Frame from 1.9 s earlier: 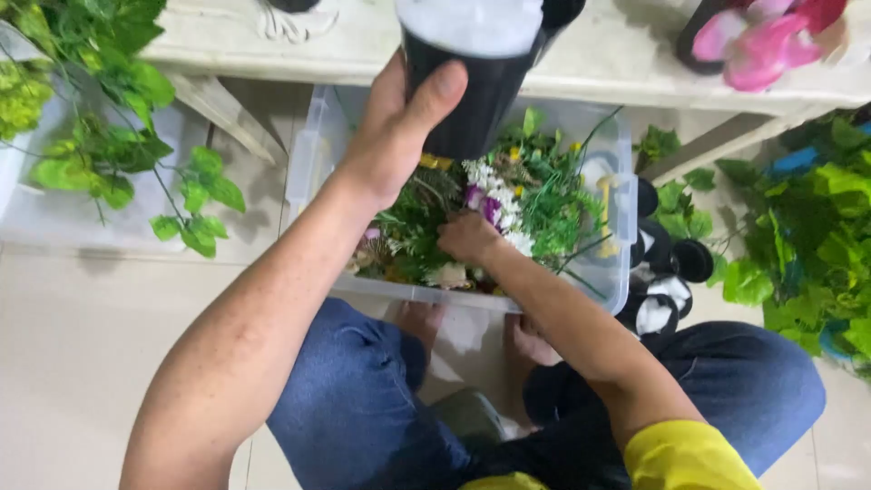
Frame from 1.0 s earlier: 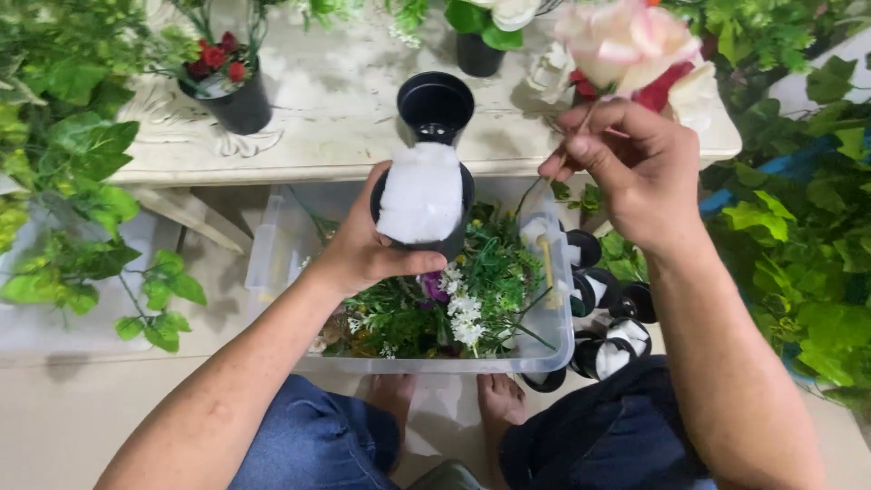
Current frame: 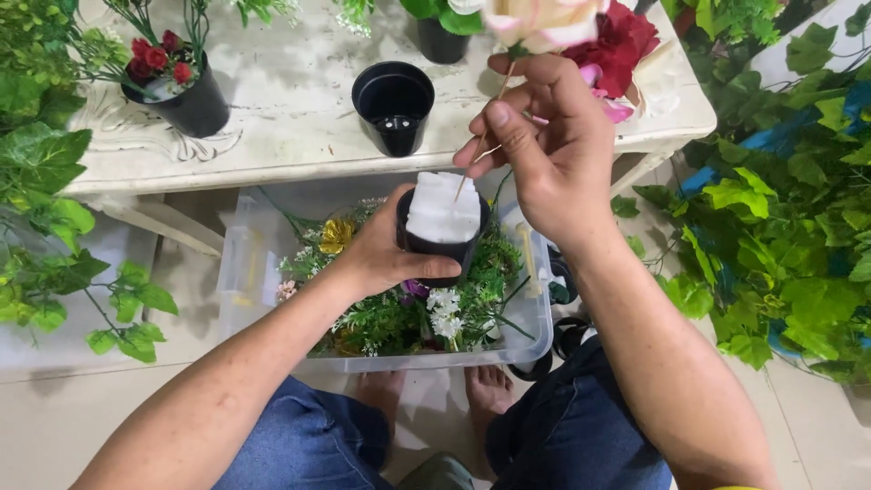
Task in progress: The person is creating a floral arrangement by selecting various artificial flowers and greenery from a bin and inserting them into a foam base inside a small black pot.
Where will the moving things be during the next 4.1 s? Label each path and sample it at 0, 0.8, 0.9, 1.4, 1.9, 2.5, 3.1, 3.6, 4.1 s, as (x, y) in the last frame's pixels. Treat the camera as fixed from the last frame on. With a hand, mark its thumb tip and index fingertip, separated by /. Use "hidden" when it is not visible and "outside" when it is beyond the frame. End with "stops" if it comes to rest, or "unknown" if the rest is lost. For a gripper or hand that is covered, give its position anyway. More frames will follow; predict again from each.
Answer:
black pot with white foam: (442, 227) (456, 236) (456, 236) (454, 236) (446, 227) (441, 223) (430, 216) (434, 220) (426, 212)
cream and pink rose: (542, 19) (520, 11) (513, 13) (488, 20) (462, 19) (444, 39) (439, 58) (438, 81) (420, 94)
left hand: (453, 267)/(435, 190) (458, 259)/(476, 212) (458, 260)/(475, 209) (459, 259)/(474, 208) (455, 248)/(465, 207) (462, 239)/(453, 192) (455, 235)/(447, 185) (463, 241)/(452, 183) (452, 233)/(439, 177)
right hand: (493, 107)/(502, 77) (498, 92)/(497, 59) (492, 93)/(490, 62) (473, 107)/(474, 102) (455, 121)/(459, 125) (442, 138)/(442, 141) (428, 153)/(430, 154) (430, 140)/(431, 152) (418, 157)/(423, 162)

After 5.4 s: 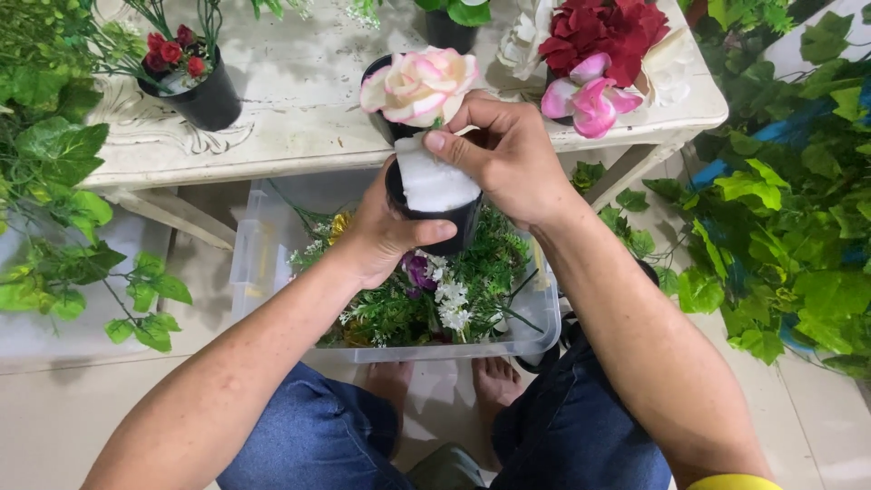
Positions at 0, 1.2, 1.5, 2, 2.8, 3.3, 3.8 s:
black pot with white foam: (435, 195) (408, 166) (402, 159) (378, 163) (368, 170) (356, 175) (360, 182)
cream and pink rose: (419, 88) (403, 56) (401, 62) hidden hidden hidden hidden
left hand: (450, 226)/(445, 151) (437, 220)/(390, 140) (423, 207)/(376, 130) (390, 192)/(369, 142) (378, 203)/(355, 137) (369, 206)/(342, 142) (368, 202)/(343, 145)
right hand: (426, 139)/(435, 145) (463, 134)/(433, 115) (458, 125)/(411, 147) (407, 277)/(411, 289) (416, 329)/(392, 326) (408, 266)/(400, 255) (419, 276)/(397, 238)

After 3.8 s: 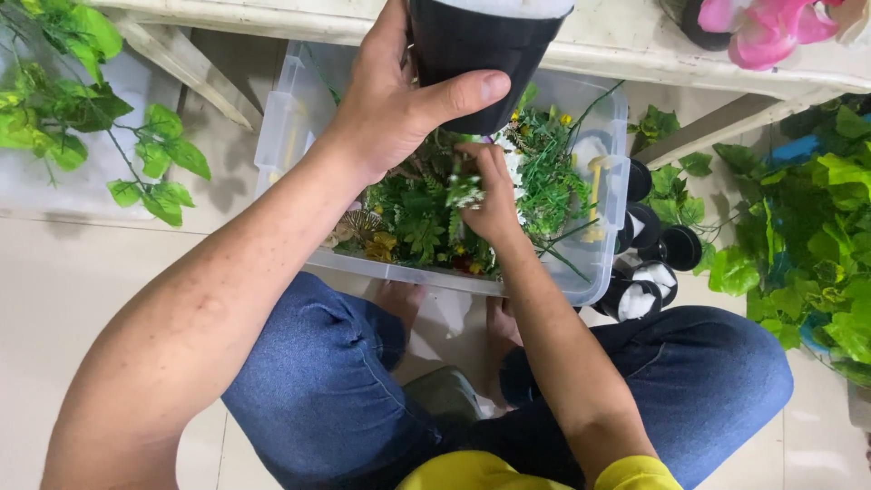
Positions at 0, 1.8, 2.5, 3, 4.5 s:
black pot with white foam: (482, 54) (466, 45) (515, 51) (525, 58) (542, 107)
white blossom spray: (509, 163) (643, 88) (661, 120) (684, 101) outside
left hand: (492, 86)/outside (486, 68)/outside (527, 93)/(514, 17) (540, 98)/(524, 30) (550, 179)/(543, 67)
right hand: (469, 199)/(458, 150) outside (639, 118)/(644, 136) (650, 94)/(681, 13) (733, 52)/(721, 28)

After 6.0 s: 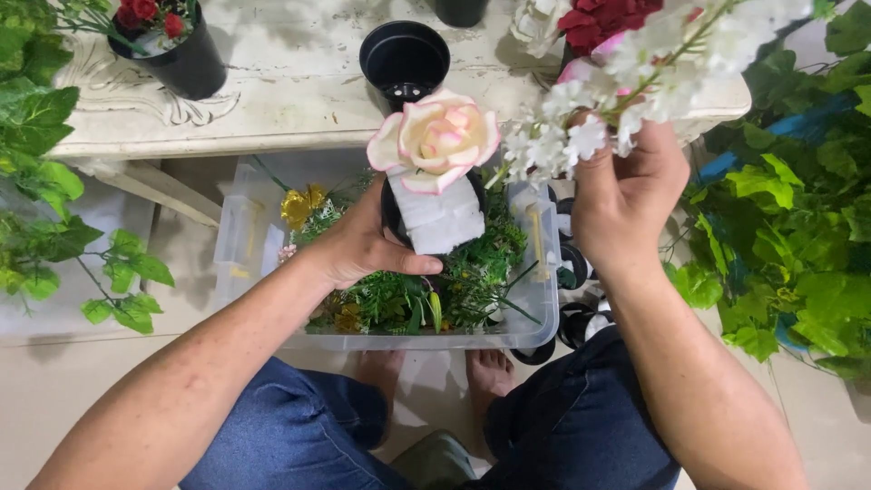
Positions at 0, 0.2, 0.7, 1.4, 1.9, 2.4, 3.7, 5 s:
cream and pink rose: (434, 140) (446, 150) (448, 144) (458, 141) (466, 132) (466, 123) (416, 131) (421, 102)
white blossom spray: (633, 79) (635, 82) (598, 83) (586, 85) (572, 85) (584, 87) (568, 97) (523, 87)
left hand: (441, 273)/(441, 164) (454, 282)/(459, 170) (453, 279)/(450, 165) (442, 266)/(456, 156) (439, 261)/(449, 151) (396, 188)/(462, 168) (413, 197)/(429, 173) (405, 183)/(422, 189)
right hand: (593, 111)/(576, 119) (578, 135)/(562, 146) (560, 123)/(554, 106) (548, 125)/(547, 98) (541, 122)/(536, 97) (551, 120)/(548, 92) (564, 117)/(558, 124) (524, 115)/(523, 120)

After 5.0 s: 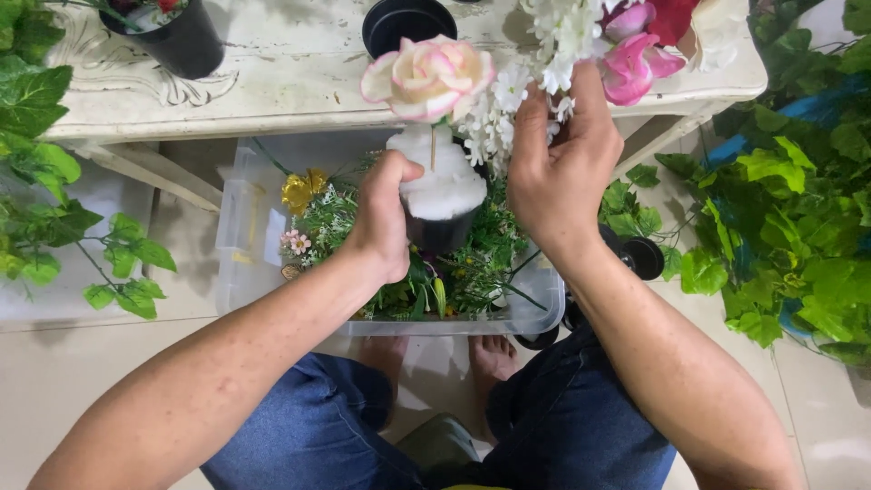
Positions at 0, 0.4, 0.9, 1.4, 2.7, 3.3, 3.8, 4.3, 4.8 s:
black pot with white foam: (438, 188) (435, 194) (435, 190) (438, 186) (423, 158) (428, 139) (409, 148) (404, 170) (393, 171)
cream and pink rose: (429, 79) (417, 58) (419, 56) (424, 52) (409, 22) (420, 16) hidden hidden hidden
white blossom spray: (538, 61) (524, 61) (504, 65) (496, 57) (478, 49) (492, 37) (437, 77) (444, 108) (430, 106)
bushy green sprig: (497, 229) (497, 229) (497, 229) (497, 229) (497, 229) (497, 229) (497, 229) (494, 235) (464, 206)
left hand: (412, 164)/(429, 171) (407, 152)/(423, 179) (403, 149)/(422, 172) (407, 146)/(429, 166) (393, 127)/(405, 139) (402, 122)/(402, 116) (393, 126)/(410, 103) (390, 159)/(394, 122) (375, 151)/(379, 122)
right hand: (538, 91)/(537, 97) (529, 79)/(542, 109) (511, 75)/(524, 104) (501, 79)/(519, 109) (469, 79)/(474, 90) (517, 78)/(523, 56) (498, 226)/(501, 236) (495, 271)/(512, 273) (495, 219)/(491, 226)

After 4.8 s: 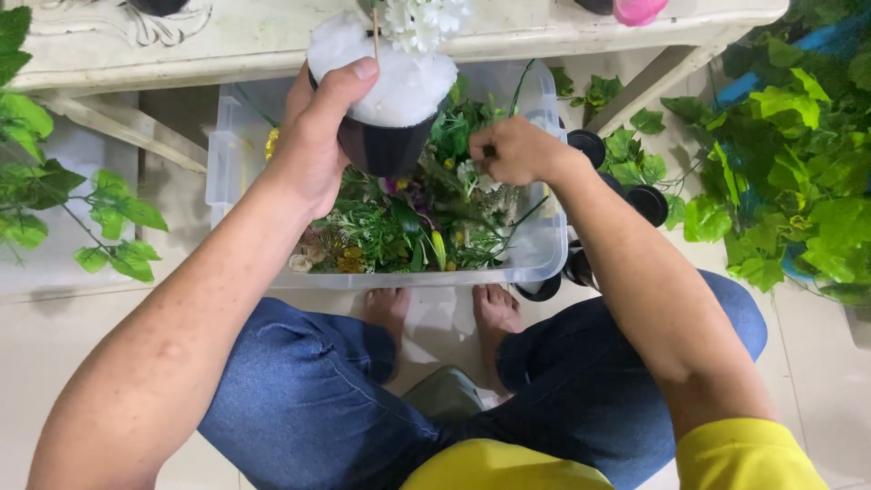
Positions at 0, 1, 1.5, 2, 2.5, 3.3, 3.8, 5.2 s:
black pot with white foam: (385, 101) (383, 93) (386, 94) (403, 81) (381, 75) (388, 57) (390, 58) (443, 80)
white blossom spray: (422, 22) outside outside outside outside outside outside outside
white and pale pink blossom spray: (471, 177) (471, 177) (471, 177) (451, 161) (514, 50) hidden outside outside
bushy green sprig: (463, 136) (475, 69) (500, 92) (494, 70) hidden hidden hidden hidden
left hand: (364, 73)/(367, 47) (361, 43)/(370, 45) (362, 41)/(367, 45) (408, 85)/(383, 34) (425, 127)/(344, 27) (424, 106)/(346, 7) (422, 99)/(368, 25) (481, 135)/(457, 66)
right hand: (495, 163)/(490, 171) (507, 154)/(502, 126) (484, 163)/(477, 135) (456, 152)/(435, 135) (510, 91)/(512, 93) (569, 38)/outside (582, 33)/outside outside/(553, 6)

